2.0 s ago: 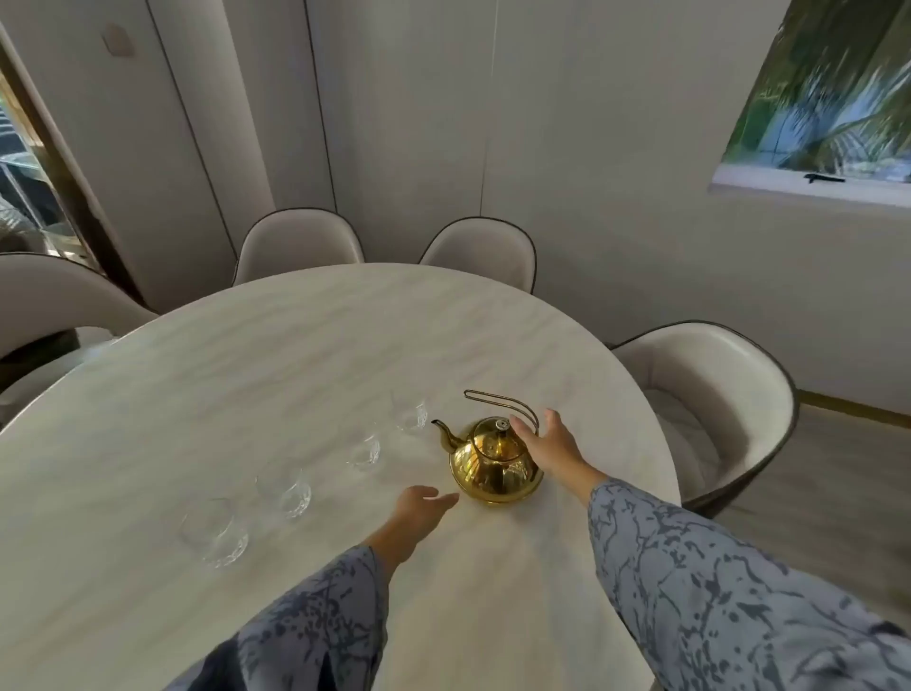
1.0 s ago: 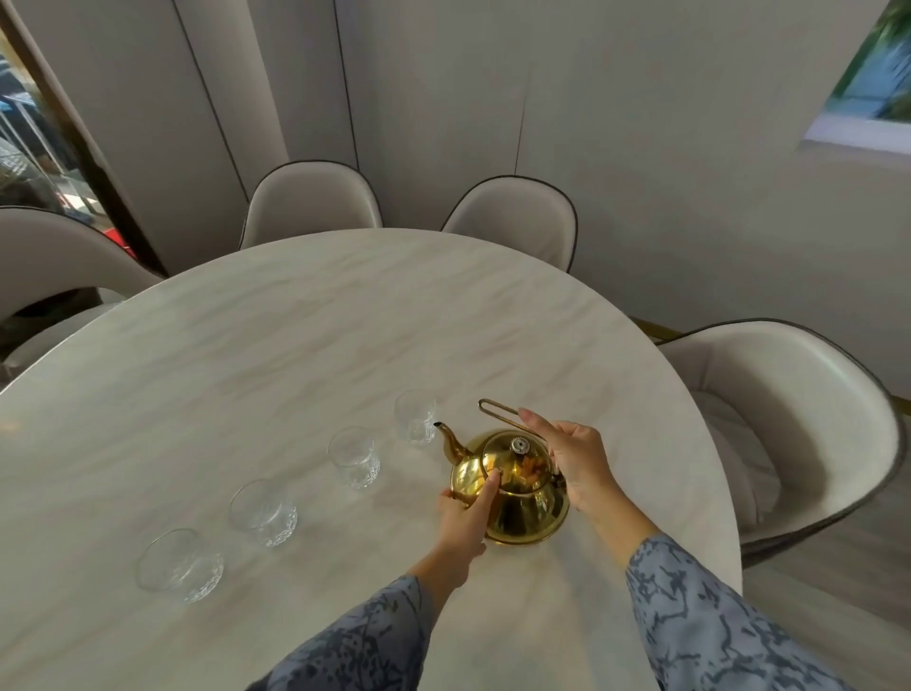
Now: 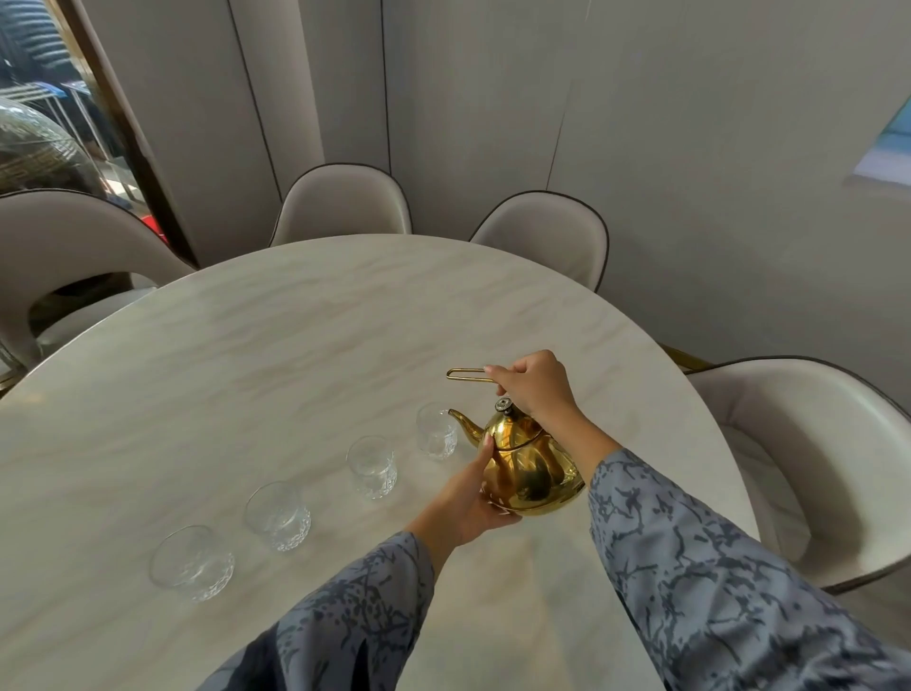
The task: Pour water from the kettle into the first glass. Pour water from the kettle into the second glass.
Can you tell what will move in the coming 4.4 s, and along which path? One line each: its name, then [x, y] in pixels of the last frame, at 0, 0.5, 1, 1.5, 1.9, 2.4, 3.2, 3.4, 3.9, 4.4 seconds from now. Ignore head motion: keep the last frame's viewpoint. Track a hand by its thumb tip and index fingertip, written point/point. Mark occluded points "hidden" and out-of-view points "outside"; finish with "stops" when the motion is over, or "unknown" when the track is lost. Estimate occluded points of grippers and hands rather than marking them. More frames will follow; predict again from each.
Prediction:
golden kettle: [528, 462] [530, 455] [539, 448] [546, 442] [551, 438] [543, 442] [513, 470] [498, 477] [465, 497] [469, 480]
left hand: [496, 437]/[507, 467] [500, 432]/[516, 466] [508, 426]/[524, 460] [516, 421]/[533, 456] [520, 417]/[539, 454] [512, 420]/[526, 454] [480, 439]/[491, 473] [464, 449]/[480, 483] [432, 474]/[457, 501] [436, 464]/[464, 498]
right hand: [486, 363]/[497, 393] [482, 355]/[492, 380] [488, 349]/[499, 366] [493, 340]/[503, 355] [499, 334]/[509, 347] [495, 341]/[504, 356] [496, 373]/[501, 406] [471, 378]/[480, 412] [412, 400]/[424, 429] [401, 388]/[417, 402]

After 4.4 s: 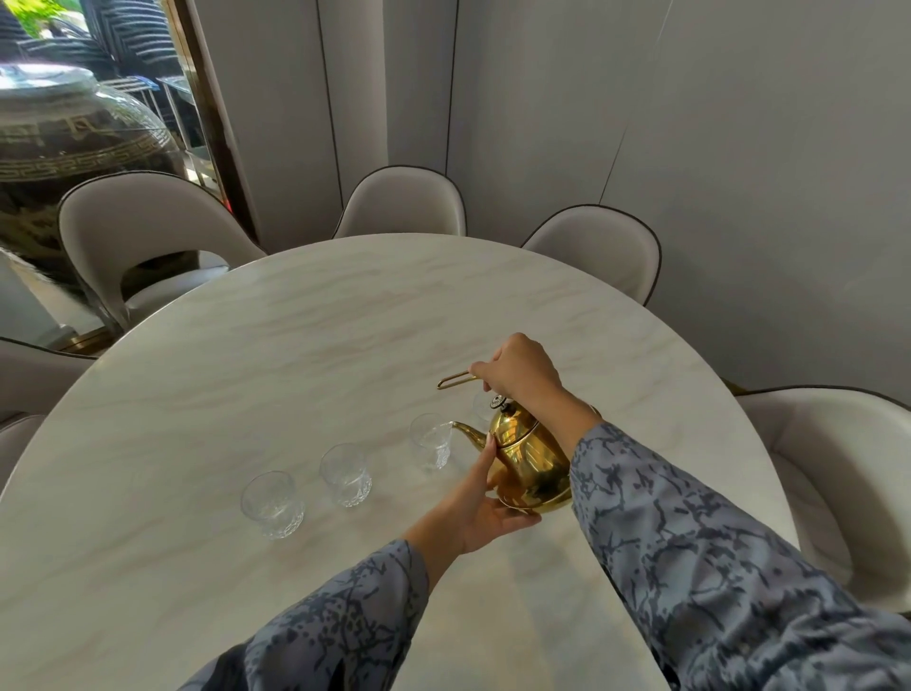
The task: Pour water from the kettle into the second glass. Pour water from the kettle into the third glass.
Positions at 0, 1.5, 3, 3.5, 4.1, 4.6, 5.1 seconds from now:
golden kettle: [530, 456] [540, 441] [467, 506] [426, 515] [424, 496] [424, 494] [430, 491]
left hand: [500, 438]/[518, 476] [510, 423]/[533, 466] [437, 477]/[443, 500] [397, 489]/[416, 521] [391, 472]/[423, 517] [386, 470]/[423, 516] [393, 467]/[430, 514]
right hand: [476, 366]/[487, 381] [483, 347]/[492, 359] [437, 399]/[456, 437] [376, 411]/[397, 438] [358, 395]/[381, 410] [356, 393]/[377, 406] [359, 388]/[381, 398]

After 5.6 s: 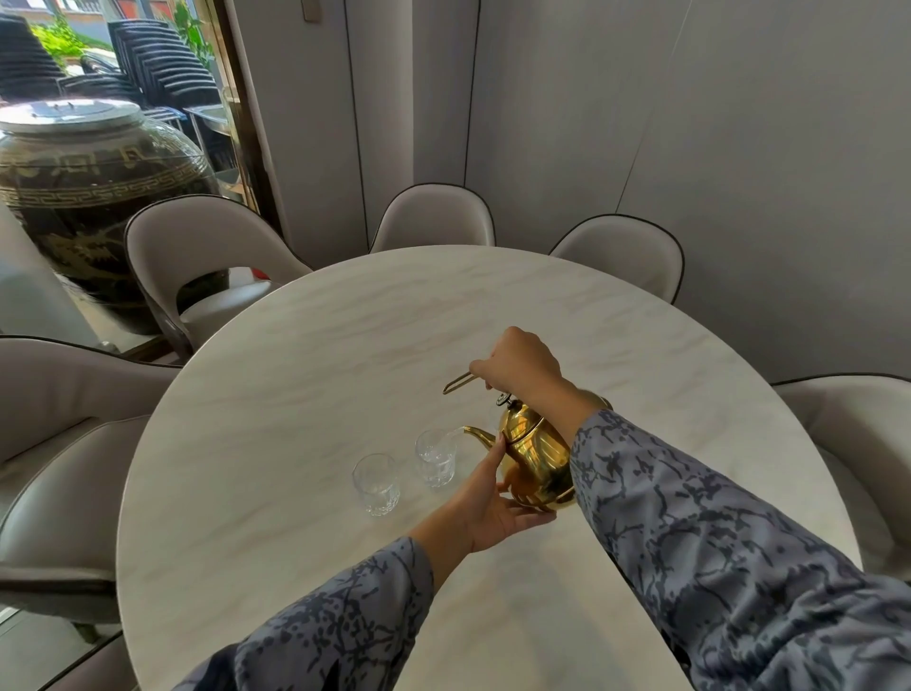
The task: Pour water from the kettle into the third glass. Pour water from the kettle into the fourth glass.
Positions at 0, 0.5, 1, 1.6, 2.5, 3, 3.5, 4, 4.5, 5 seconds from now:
golden kettle: [541, 454] [522, 478] [512, 485] [476, 494] [474, 481] [477, 475] [479, 469] [476, 479] [467, 507] [503, 521]
left hand: [509, 435]/[532, 481] [491, 455]/[505, 487] [483, 458]/[487, 487] [448, 478]/[465, 506] [445, 468]/[473, 502] [448, 462]/[478, 499] [449, 456]/[481, 493] [447, 463]/[472, 500] [435, 486]/[446, 511] [474, 499]/[473, 528]
right hand: [477, 366]/[492, 377] [484, 388]/[499, 414] [485, 394]/[504, 429] [418, 412]/[443, 431] [398, 404]/[424, 414] [398, 397]/[420, 408] [401, 390]/[423, 400] [403, 397]/[427, 411] [422, 417]/[445, 447] [490, 430]/[510, 466]

